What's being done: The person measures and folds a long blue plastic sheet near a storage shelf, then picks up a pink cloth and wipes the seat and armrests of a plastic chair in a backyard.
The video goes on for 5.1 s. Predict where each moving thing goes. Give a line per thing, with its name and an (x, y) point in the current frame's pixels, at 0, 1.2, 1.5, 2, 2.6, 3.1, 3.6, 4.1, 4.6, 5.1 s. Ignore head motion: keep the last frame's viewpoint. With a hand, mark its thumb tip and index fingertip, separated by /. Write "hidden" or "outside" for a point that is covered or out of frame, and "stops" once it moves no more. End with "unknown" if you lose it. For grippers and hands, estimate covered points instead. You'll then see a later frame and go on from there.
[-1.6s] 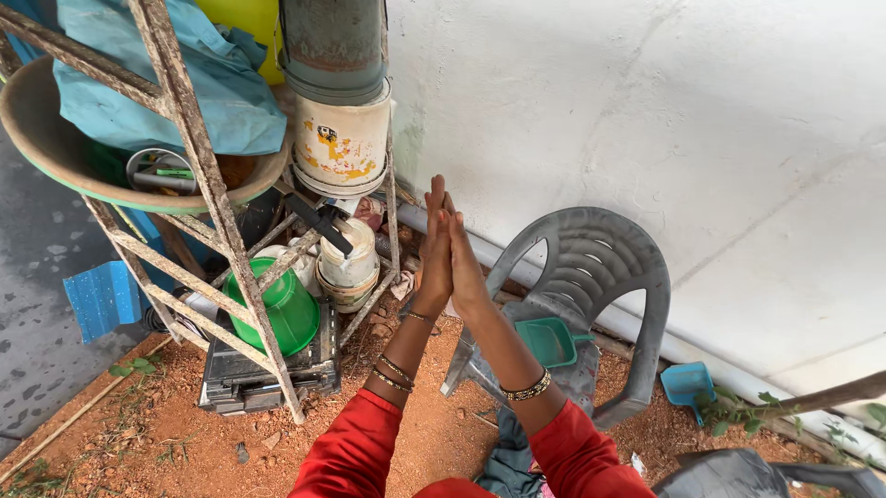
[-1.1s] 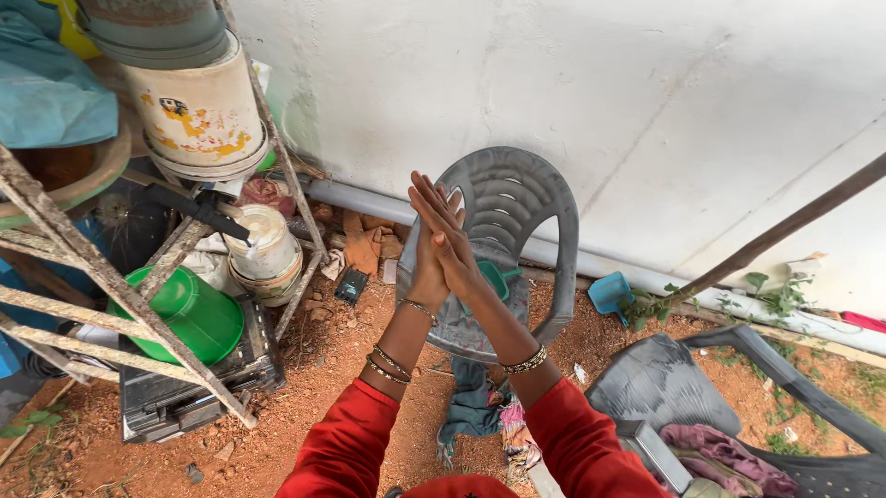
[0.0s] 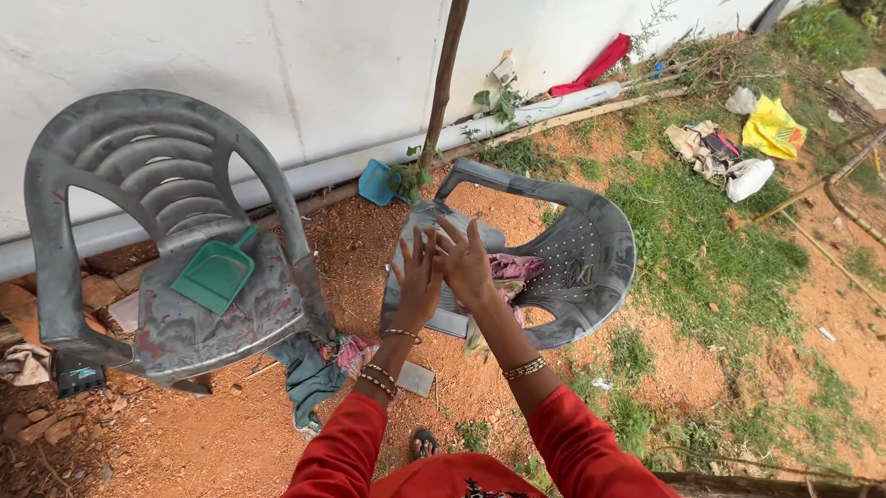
pink cloth with green border: (509, 277) (501, 273) (505, 271) (500, 259) (505, 246) (474, 255) (425, 254) (345, 262) (284, 269) (271, 267)
left hand: (446, 263)/(433, 230) (480, 324)/(464, 302) (484, 318)/(469, 296) (506, 282)/(469, 246) (492, 225)/(495, 224) (474, 197)/(473, 202) (414, 260)/(365, 204) (334, 273)/(266, 223) (261, 251)/(199, 242) (262, 237)/(226, 238)
right hand: (476, 224)/(438, 221) (494, 321)/(500, 309) (530, 292)/(534, 290) (585, 244)/(578, 234) (527, 247)/(554, 201) (477, 254)/(503, 196) (461, 207)/(451, 202) (361, 224)/(346, 224) (331, 241)/(331, 232) (367, 232)/(362, 228)

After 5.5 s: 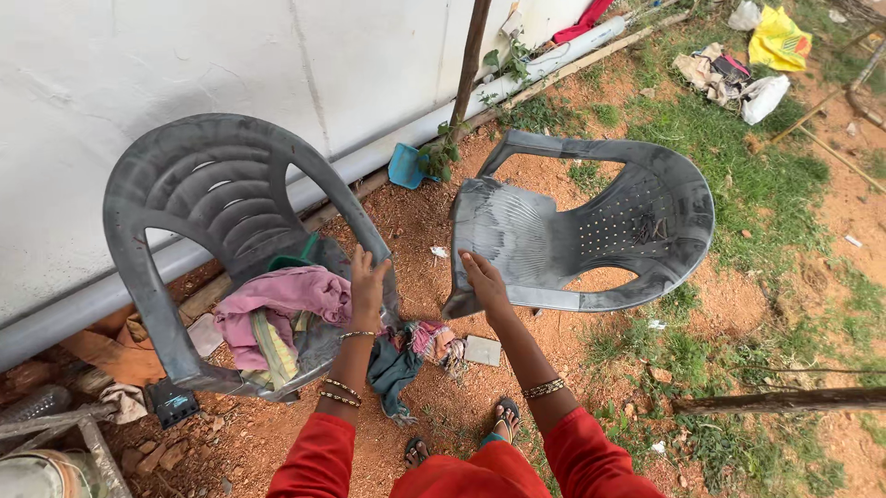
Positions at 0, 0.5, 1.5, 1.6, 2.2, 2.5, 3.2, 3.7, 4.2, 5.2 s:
gray plastic chair with woven-pattern back: (570, 232) (570, 232) (596, 260) (597, 260) (593, 272) (584, 274) (534, 247) (511, 238) (485, 209) (453, 165)
left hand: (386, 263)/(359, 248) (470, 276)/(447, 257) (563, 346)/(540, 297) (557, 358)/(542, 305) (542, 382)/(534, 344) (528, 385)/(524, 347) (533, 383)/(519, 346) (535, 375)/(510, 346) (547, 330)/(514, 315) (565, 198)/(535, 208)
right hand: (466, 258)/(459, 255) (542, 275)/(551, 264) (705, 291)/(770, 283) (706, 292)/(767, 289) (714, 285)/(733, 291) (707, 294)/(720, 299) (645, 235)/(654, 228) (603, 210)/(610, 203) (564, 156)/(566, 146) (486, 39)/(477, 45)

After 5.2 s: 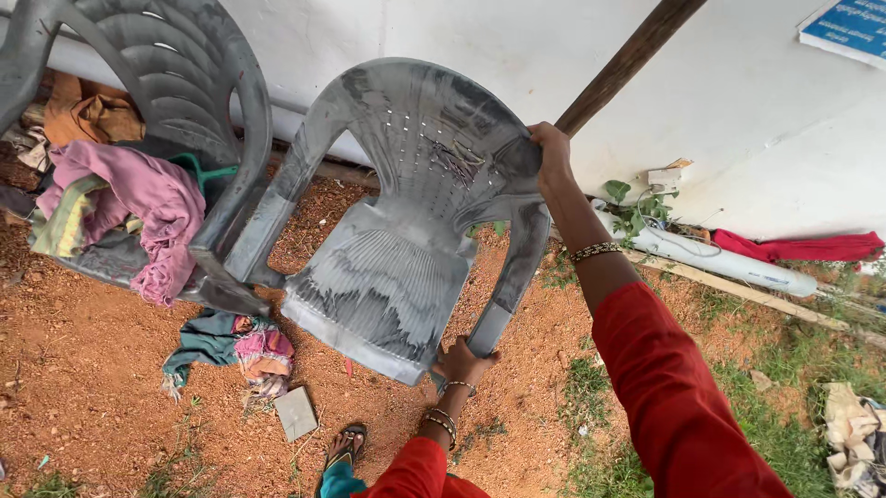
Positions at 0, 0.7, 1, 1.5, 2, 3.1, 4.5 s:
left hand: (500, 360)/(467, 340) (445, 263)/(402, 238) (396, 287)/(356, 262) (352, 315)/(315, 287) (344, 322)/(309, 295) (306, 379)/(285, 359) (397, 338)/(379, 317)
right hand: (538, 134)/(526, 133) (499, 194)/(499, 167) (476, 263)/(482, 235) (473, 301)/(501, 261) (451, 302)/(483, 270) (353, 327)/(376, 291) (423, 338)/(429, 321)

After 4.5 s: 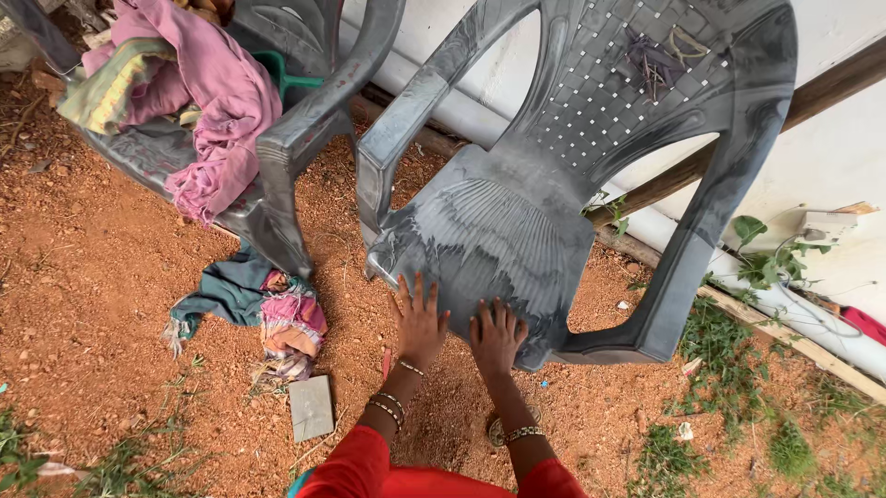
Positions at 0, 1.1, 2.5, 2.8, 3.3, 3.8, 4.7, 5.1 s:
pink cloth with green border: (191, 97) (191, 97) (225, 134) (278, 159) (341, 229) (453, 329) (433, 302) (429, 282)
gray plastic chair with woven-pattern back: (533, 187) (515, 179) (523, 197) (536, 201) (533, 184) stops
left hand: (445, 309)/(430, 277) (401, 227)/(365, 191) (289, 126)/(278, 99) (397, 196)/(403, 176) (508, 293)/(539, 291) (537, 256)/(552, 231) (426, 238)/(417, 206) (426, 235)/(426, 203)
right hand: (473, 319)/(483, 301) (473, 288)/(484, 277) (475, 286)/(483, 288) (478, 287)/(486, 288) (476, 284)/(500, 271) (491, 291)/(542, 278) (443, 253)/(440, 223) (438, 208)/(447, 189)

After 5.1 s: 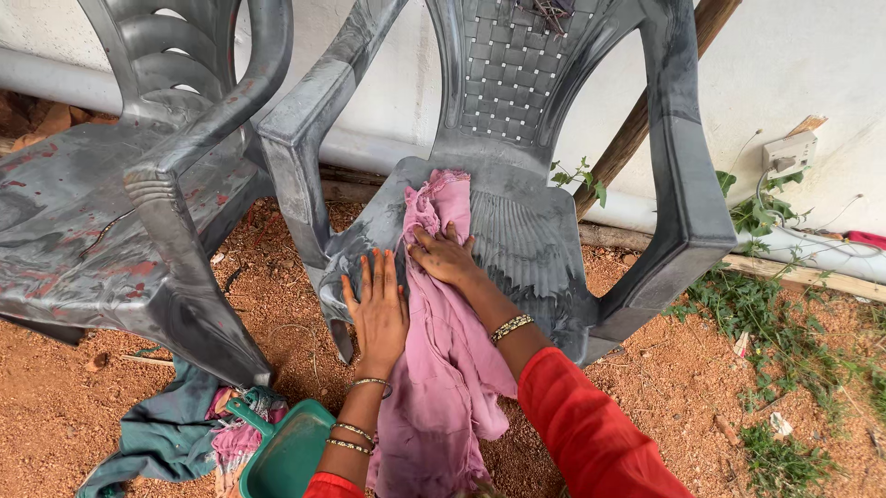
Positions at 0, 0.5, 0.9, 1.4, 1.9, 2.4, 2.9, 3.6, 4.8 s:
pink cloth with green border: (436, 339) (433, 327) (445, 339) (461, 369) (458, 404) (435, 422) (437, 434) (432, 443) (452, 358)
gray plastic chair with woven-pattern back: (485, 173) (485, 173) (485, 173) (485, 173) (485, 173) (463, 196) (446, 205) (453, 187) (453, 187)
left hand: (401, 286)/(385, 250) (399, 290)/(394, 251) (397, 293)/(396, 263) (403, 289)/(403, 264) (391, 291)/(323, 288) (346, 310)/(328, 305) (335, 323)/(319, 322) (325, 317)/(247, 351) (414, 324)/(413, 305)
right hand: (411, 252)/(415, 229) (399, 211)/(412, 193) (443, 219)/(450, 202) (485, 258)/(495, 238) (449, 371)/(465, 322) (461, 375)/(449, 362) (447, 376)/(440, 365) (451, 401)/(443, 396) (458, 401)/(436, 300)

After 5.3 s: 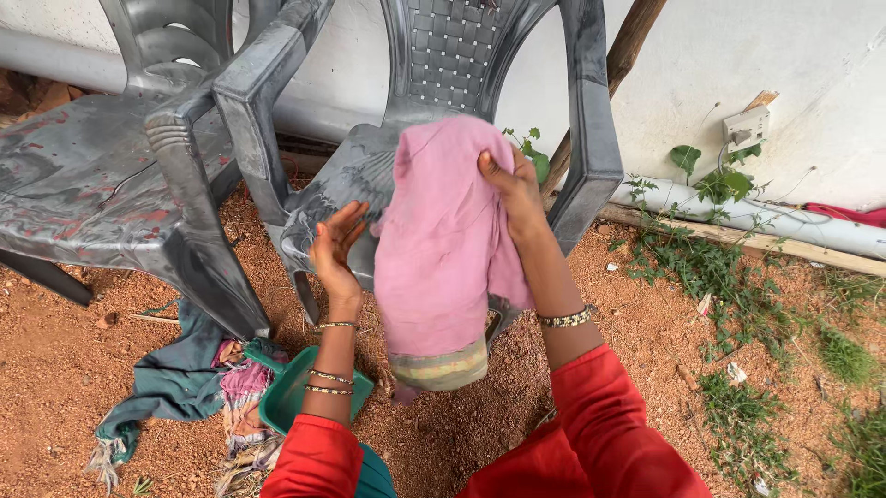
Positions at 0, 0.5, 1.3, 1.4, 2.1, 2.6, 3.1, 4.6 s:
pink cloth with green border: (443, 249) (454, 260) (462, 263) (461, 258) (438, 229) (440, 232) (452, 244) (430, 234)
left hand: (317, 229)/(354, 210) (380, 221)/(372, 207) (401, 214)/(373, 192) (402, 213)/(373, 192) (412, 222)/(375, 190) (404, 221)/(364, 193) (396, 214)/(356, 188) (397, 217)/(348, 183)
right hand: (479, 158)/(476, 145) (413, 204)/(431, 167) (407, 214)/(414, 180) (406, 208)/(412, 175) (387, 180)/(386, 144) (401, 178)/(406, 151) (429, 187)/(441, 165) (372, 179)/(366, 153)

